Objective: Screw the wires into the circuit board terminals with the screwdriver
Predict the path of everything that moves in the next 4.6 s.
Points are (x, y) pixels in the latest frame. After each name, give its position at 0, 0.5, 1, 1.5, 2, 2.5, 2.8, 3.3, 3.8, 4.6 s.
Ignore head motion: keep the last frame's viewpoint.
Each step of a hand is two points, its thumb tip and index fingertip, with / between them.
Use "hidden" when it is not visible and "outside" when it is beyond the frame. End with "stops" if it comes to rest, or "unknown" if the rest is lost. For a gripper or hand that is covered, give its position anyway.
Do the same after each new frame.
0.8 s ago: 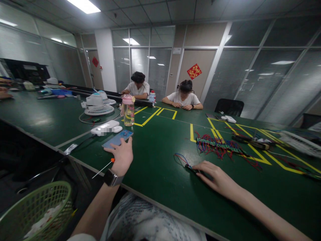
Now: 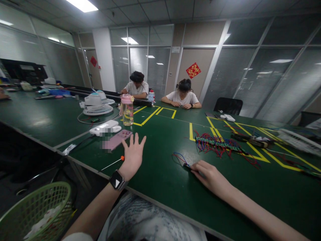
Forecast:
orange and black screwdriver: (122, 158) (123, 154) (155, 134) (175, 147) (177, 148) (179, 145) (175, 146) (177, 148) (178, 148) (175, 147)
small circuit board with red and blue wires: (189, 168) (185, 168) (173, 164) stops
left hand: (134, 150)/(145, 136) (136, 146)/(148, 133) (166, 127)/(169, 126) (176, 120)/(176, 135) (179, 125)/(178, 138) (182, 128)/(184, 136) (184, 133)/(185, 133) (188, 140)/(187, 135) (186, 136)/(188, 134) (182, 134)/(183, 131)
right hand: (194, 171)/(190, 172) (190, 171)/(185, 172) (177, 167)/(174, 168) (176, 166)/(174, 165) stops

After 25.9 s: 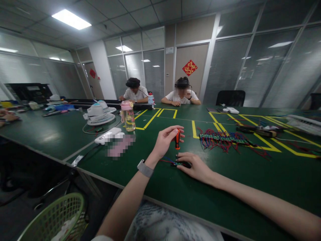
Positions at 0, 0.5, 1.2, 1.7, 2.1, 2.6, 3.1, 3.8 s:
left hand: (178, 130)/(183, 128) (183, 133)/(187, 129) (184, 134)/(185, 129) (182, 134)/(184, 130) (186, 136)/(193, 130) (190, 135)/(193, 133) (182, 129)/(188, 127) (182, 132)/(187, 128)

